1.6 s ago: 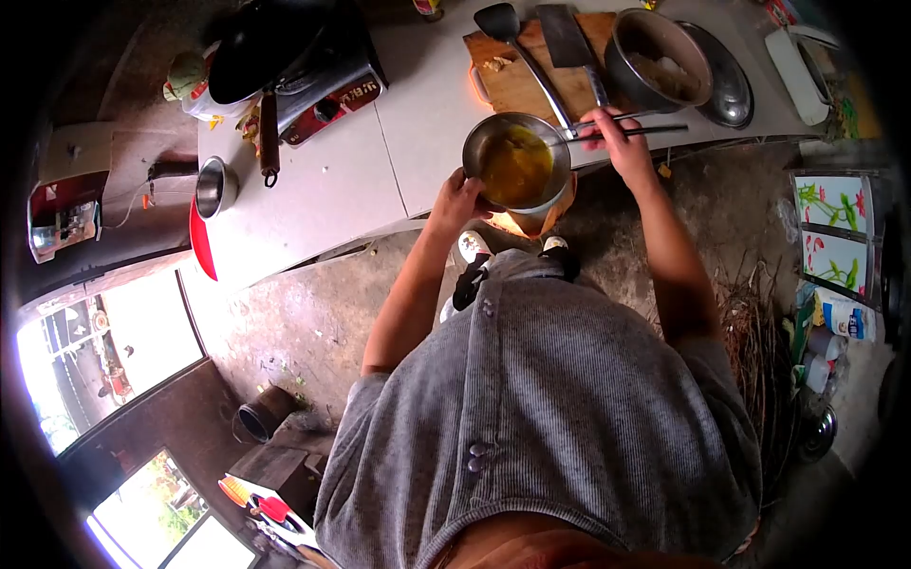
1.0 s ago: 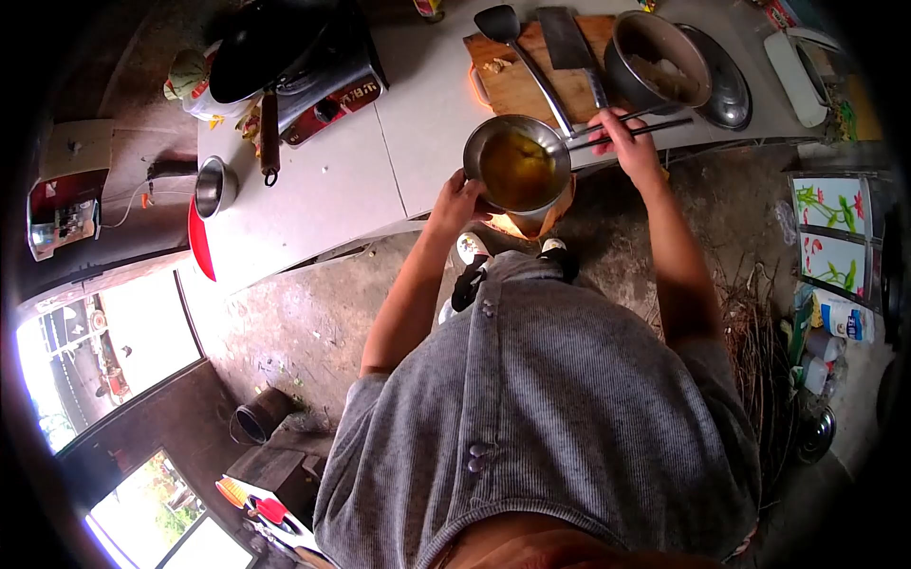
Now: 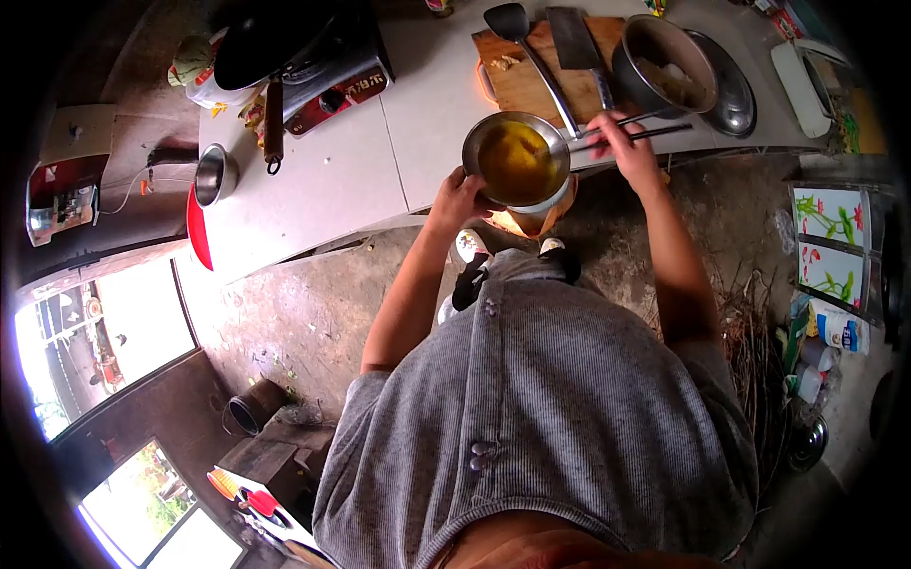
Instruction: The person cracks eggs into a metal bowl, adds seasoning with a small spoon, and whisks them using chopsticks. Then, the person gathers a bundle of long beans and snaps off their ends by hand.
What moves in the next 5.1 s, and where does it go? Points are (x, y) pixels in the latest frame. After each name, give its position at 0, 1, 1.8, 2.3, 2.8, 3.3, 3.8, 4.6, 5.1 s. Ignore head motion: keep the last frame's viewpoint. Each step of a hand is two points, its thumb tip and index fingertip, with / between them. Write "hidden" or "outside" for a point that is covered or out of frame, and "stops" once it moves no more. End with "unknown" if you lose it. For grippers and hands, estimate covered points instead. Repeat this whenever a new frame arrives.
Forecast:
metal bowl of beaten egg: (515, 159) (514, 161) (519, 161) (518, 157) (515, 154) (514, 154) (506, 155) (422, 157) (395, 152)
pair of long dark chopsticks: (609, 134) (591, 133) (602, 121) (613, 131) (621, 120) (601, 135) (582, 124) (469, 118) (443, 105)
left hand: (480, 175)/(491, 174) (477, 179)/(486, 175) (481, 176)/(488, 173) (481, 172)/(488, 170) (479, 170)/(487, 168) (478, 168)/(487, 167) (468, 170)/(479, 168) (389, 177)/(400, 173) (364, 175)/(376, 172)
right hand: (606, 118)/(593, 128) (594, 112)/(578, 122) (603, 102)/(588, 112) (610, 108)/(598, 120) (613, 101)/(601, 112) (593, 113)/(583, 129) (583, 103)/(567, 114) (464, 100)/(460, 116) (438, 89)/(438, 107)

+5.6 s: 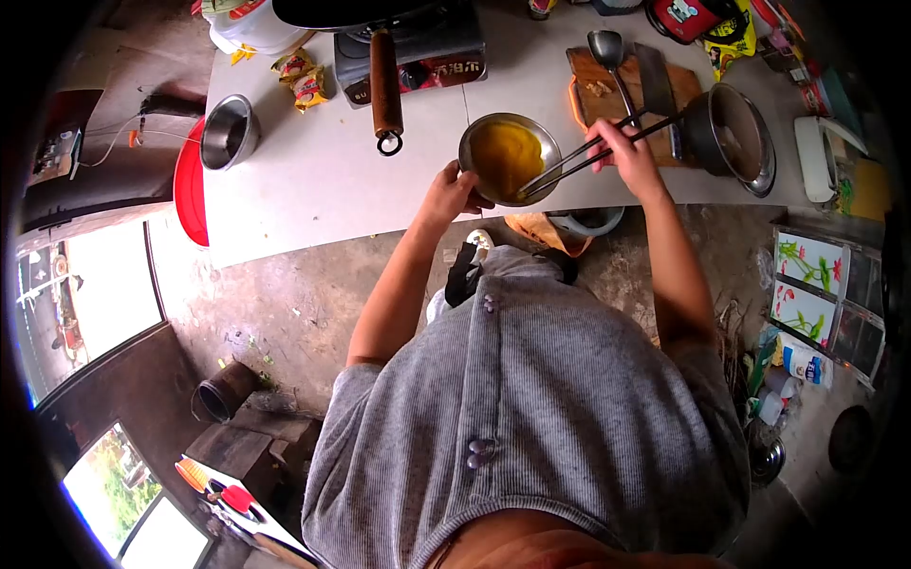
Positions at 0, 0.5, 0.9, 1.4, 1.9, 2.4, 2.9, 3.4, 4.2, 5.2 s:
metal bowl of beaten egg: (510, 159) (518, 162) (514, 163) (521, 161) (540, 162) (546, 163) (541, 160) (528, 143) (520, 144) (471, 136)
pair of long dark chopsticks: (595, 151) (593, 136) (588, 135) (616, 140) (651, 139) (658, 146) (658, 160) (622, 171) (608, 174) (531, 137)
left hand: (474, 173)/(480, 172) (479, 177)/(483, 172) (477, 179)/(482, 173) (488, 172)/(493, 170) (506, 167)/(510, 169) (512, 168)/(516, 172) (512, 166)/(515, 164) (507, 163)/(502, 155) (506, 171)/(500, 161) (446, 166)/(451, 164)
right hand: (599, 123)/(587, 139) (601, 115)/(589, 125) (597, 114)/(583, 125) (586, 128)/(576, 142) (608, 131)/(597, 143) (625, 129)/(613, 139) (616, 139)/(605, 149) (615, 159)/(611, 159) (611, 163)/(602, 166) (473, 146)/(475, 138)

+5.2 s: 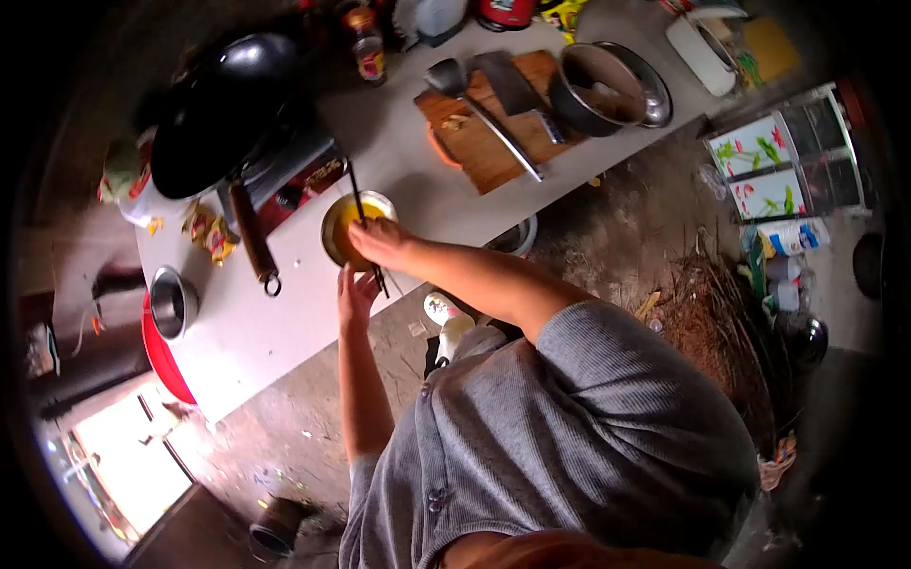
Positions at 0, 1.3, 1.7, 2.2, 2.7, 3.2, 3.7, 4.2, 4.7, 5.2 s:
pair of long dark chopsticks: (366, 228) (720, 176) hidden hidden hidden hidden hidden hidden hidden hidden
left hand: (347, 267)/(354, 260) (727, 195)/(723, 193) (763, 156)/(760, 155) (760, 109)/(757, 108) (727, 48)/(724, 39) (706, 49)/(701, 46) (711, 42)/(703, 41) (717, 39)/(712, 37) (723, 39)/(721, 38) (722, 41)/(719, 38)
right hand: (358, 240)/(357, 232) (741, 245)/(744, 233) (737, 261)/(738, 262) (765, 134)/(765, 135) (744, 59)/(744, 57) (721, 53)/(717, 47) (721, 48)/(718, 46) (717, 36)/(712, 38) stops

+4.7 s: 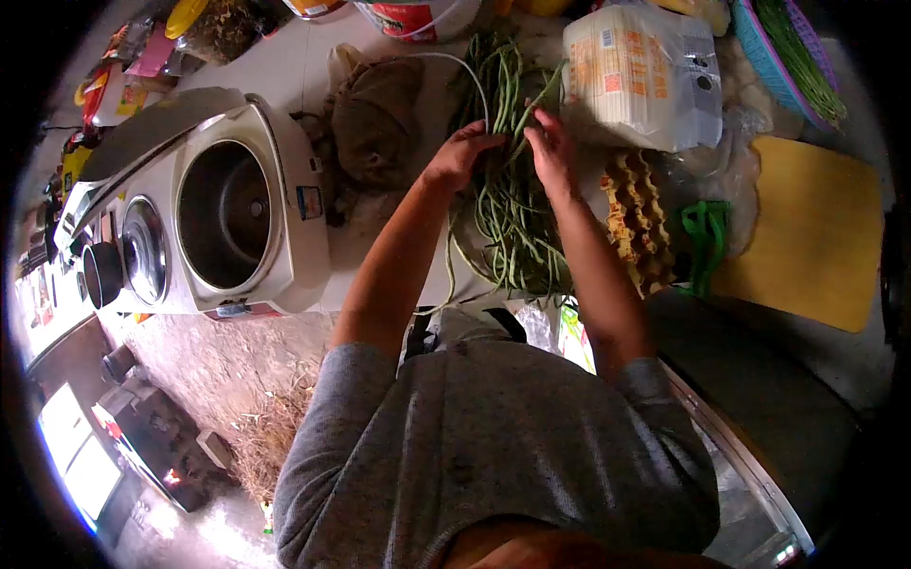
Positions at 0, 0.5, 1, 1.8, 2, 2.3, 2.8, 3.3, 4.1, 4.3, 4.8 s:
handful of long green beans: (505, 154) (507, 155) (513, 157) (529, 164) (526, 173) (535, 174) (425, 191) (298, 227) (390, 211) (392, 214) (484, 184)
left hand: (503, 137)/(510, 129) (500, 142)/(509, 128) (500, 149)/(511, 141) (494, 129)/(474, 112) (537, 138)/(535, 126) (546, 140)/(561, 157) (378, 160)/(402, 165) (175, 243)/(227, 241) (386, 167)/(407, 168) (390, 171)/(410, 172) (459, 140)/(489, 128)
right hand: (528, 128)/(534, 114) (519, 119)/(533, 113) (540, 121)/(538, 126) (528, 137)/(522, 130) (531, 157)/(528, 138) (546, 176)/(540, 154) (586, 134)/(572, 134) (547, 96)/(563, 92) (500, 121)/(515, 118) (496, 118)/(512, 111) (542, 168)/(526, 156)

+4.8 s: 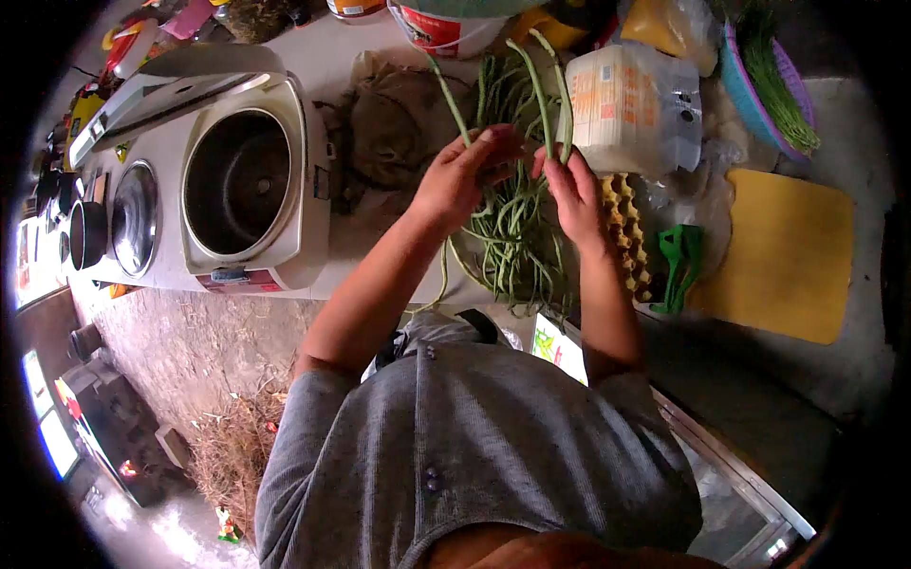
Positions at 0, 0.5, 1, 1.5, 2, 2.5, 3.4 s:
handful of long green beans: (501, 174) (516, 187) (410, 203) (341, 202) (319, 186) (303, 152) (496, 132)
left hand: (486, 132)/(510, 128) (512, 158)/(540, 151) (394, 179)/(416, 173) (307, 194)/(324, 180) (238, 186)/(263, 160) (190, 154)/(207, 119) (472, 87)/(492, 88)
right hand: (551, 165)/(538, 155) (531, 210)/(525, 192) (531, 194)/(526, 185) (506, 146)/(509, 141) (511, 145)/(515, 143) (499, 151)/(510, 155) (577, 161)/(574, 149)

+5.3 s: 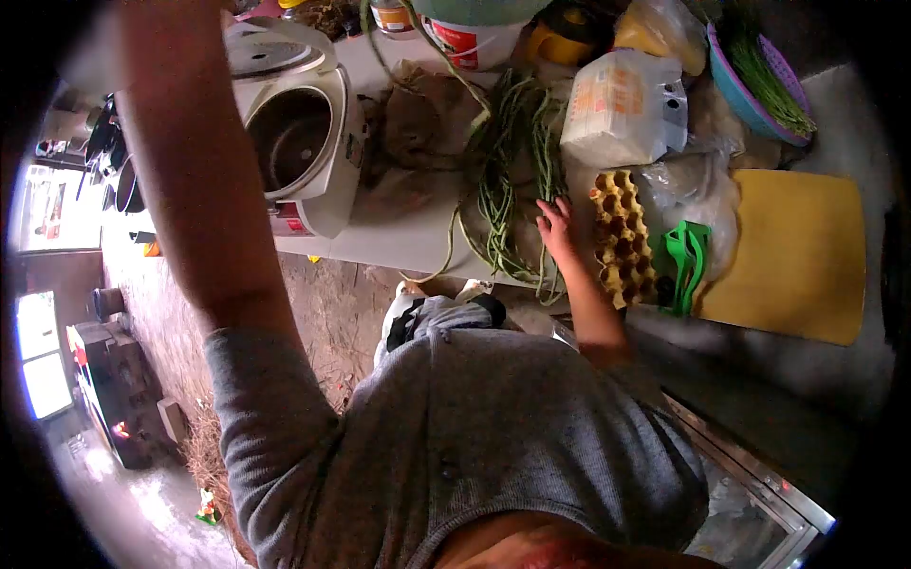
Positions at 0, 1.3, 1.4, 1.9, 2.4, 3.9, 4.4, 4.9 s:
handful of long green beans: (420, 36) (176, 438) (171, 434) (128, 410) (106, 405) (73, 370) (68, 363) (68, 362)
right hand: (538, 216)/(540, 200) (160, 394)/(159, 391) (153, 392)/(151, 389) (120, 378)/(118, 378) (99, 380)/(96, 381) (68, 351)/(67, 355) stops

